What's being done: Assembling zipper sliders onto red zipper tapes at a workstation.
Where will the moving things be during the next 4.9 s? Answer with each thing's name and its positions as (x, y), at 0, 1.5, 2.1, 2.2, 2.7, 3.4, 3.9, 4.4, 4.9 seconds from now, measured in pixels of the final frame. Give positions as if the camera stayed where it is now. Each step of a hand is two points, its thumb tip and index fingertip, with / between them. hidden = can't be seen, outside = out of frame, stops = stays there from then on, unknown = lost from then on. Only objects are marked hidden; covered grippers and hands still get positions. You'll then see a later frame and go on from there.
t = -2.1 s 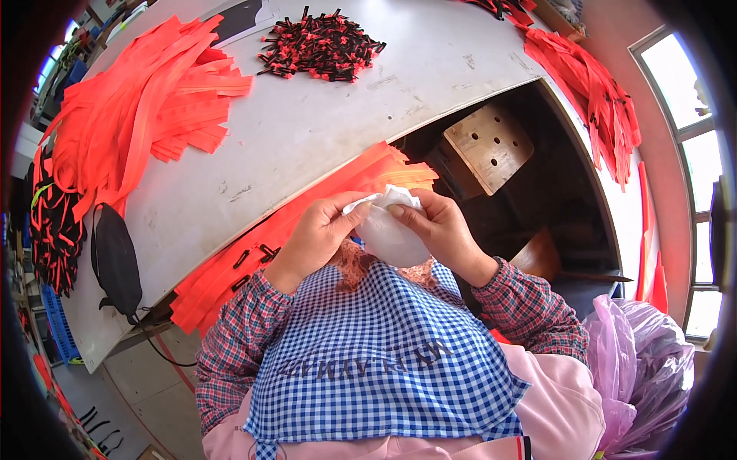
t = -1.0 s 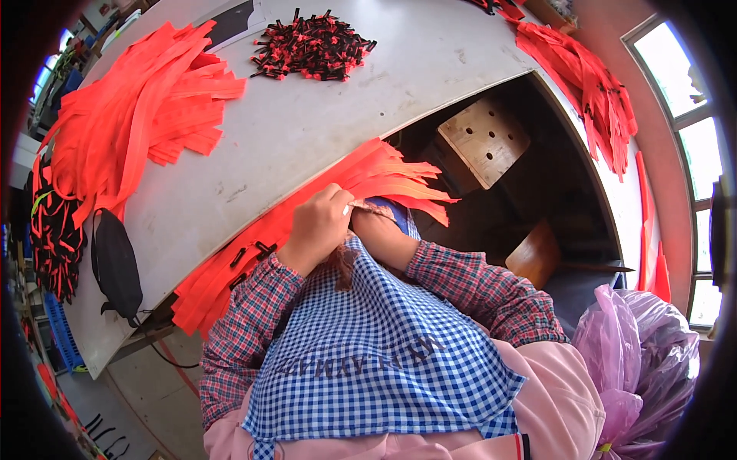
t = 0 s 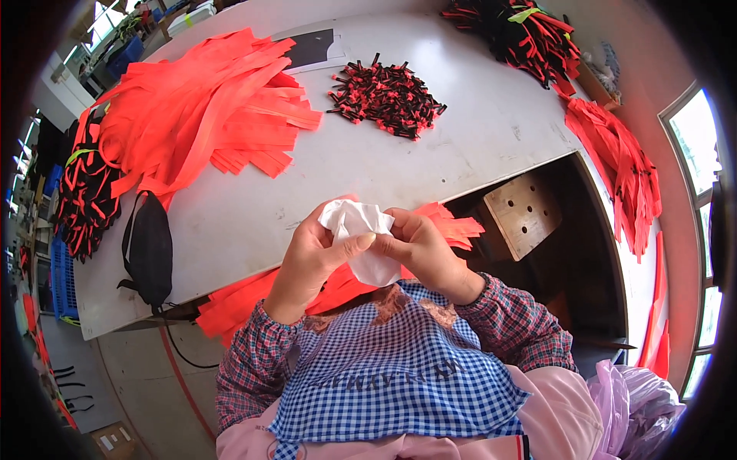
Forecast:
white tissue: (364, 235) hidden hidden hidden hidden (80, 361) hidden hidden hidden
right hand: (367, 238)/(362, 229) (512, 256)/(512, 214) (314, 190)/(298, 176) (309, 185)/(294, 172) (316, 168)/(303, 162) (348, 175)/(350, 172) (359, 186)/(361, 185) (348, 191)/(357, 187) (354, 205)/(350, 202)

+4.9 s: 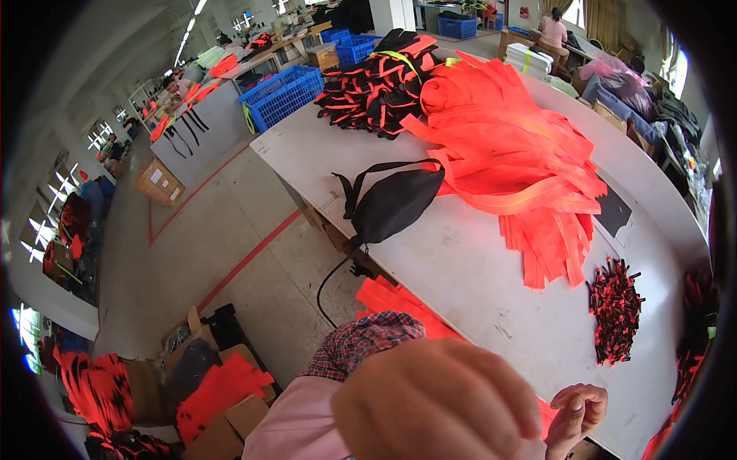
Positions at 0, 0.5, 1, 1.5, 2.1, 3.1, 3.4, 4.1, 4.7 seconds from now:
left hand: outside outside outside outside outside outside/(491, 455) outside outside outside
right hand: (578, 400)/(575, 393) (578, 399)/(573, 395) (570, 400)/(567, 396) (568, 399)/(566, 395) (568, 396)/(565, 390) (554, 399)/(555, 397) (556, 401)/(555, 399) (546, 401)/(549, 399) (543, 405)/(546, 398)

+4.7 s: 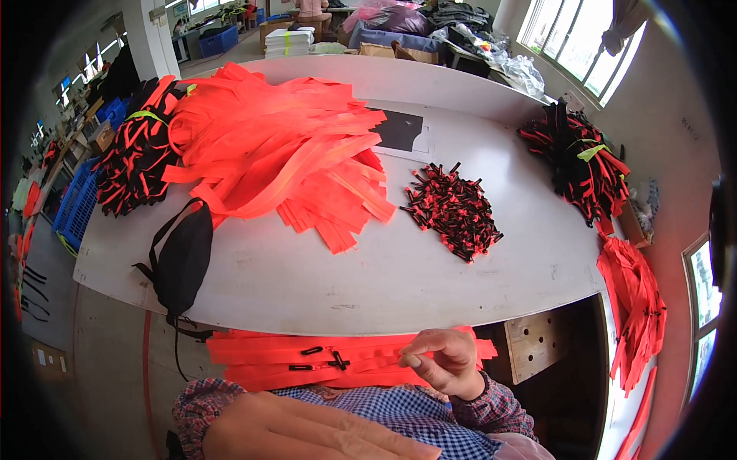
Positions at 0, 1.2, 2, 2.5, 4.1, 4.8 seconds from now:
white tissue: hidden (395, 302) (231, 357) (104, 374) hidden hidden
left hand: outside (386, 317)/(390, 304) (209, 396)/(285, 364) (111, 386)/(114, 361) (257, 216)/(249, 195) (331, 287)/(330, 272)
right hand: (407, 361)/(402, 355) (400, 320)/(396, 308) (394, 331)/(384, 327) (391, 325)/(385, 326) (352, 300)/(348, 294) (325, 295)/(320, 289)

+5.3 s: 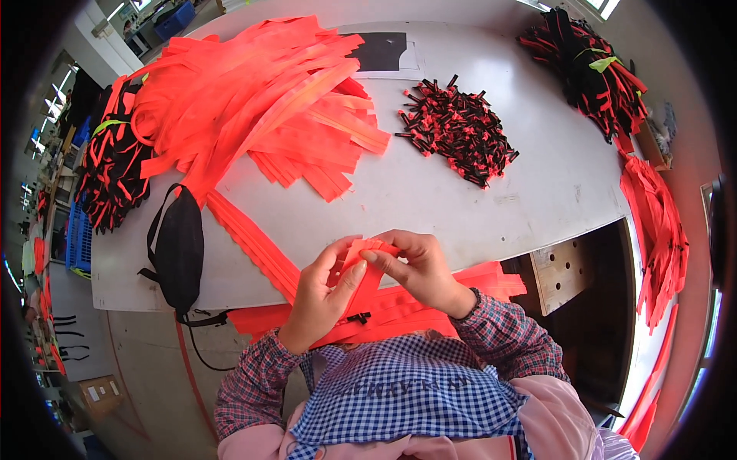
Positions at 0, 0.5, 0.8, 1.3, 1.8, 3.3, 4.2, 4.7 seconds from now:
red zipper tape: (309, 293) (313, 290) (316, 287) (312, 287) (317, 297) (307, 275) stops
red zipper slider with black pull: hidden hidden hidden hidden hidden (404, 270) (365, 304) (363, 294)
small bunch of red and black zipper sliders: hidden hidden hidden (444, 141) (441, 176) (451, 187) stops
left hand: (364, 267)/(362, 241) (378, 274)/(378, 261) (380, 282)/(385, 271) (360, 280)/(360, 269) (373, 288)/(375, 275) (369, 282)/(371, 267) (359, 294)/(372, 275) (363, 301)/(365, 283)
right hand: (369, 256)/(363, 249) (385, 278)/(382, 272) (384, 274)/(387, 290) (427, 156)/(430, 136) (426, 199)/(430, 191) (388, 276)/(388, 250) (376, 291)/(367, 295) (377, 308)/(368, 292)

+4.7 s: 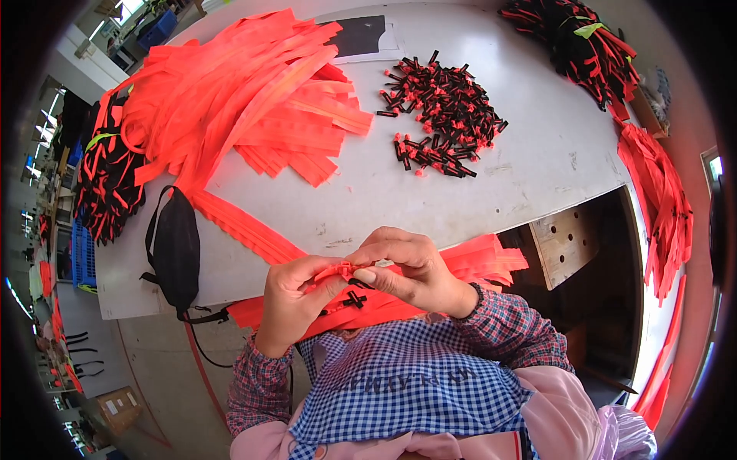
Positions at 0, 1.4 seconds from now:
left hand: (349, 281)/(349, 261) (355, 288)/(357, 277)
right hand: (360, 286)/(350, 269) (359, 298)/(366, 282)

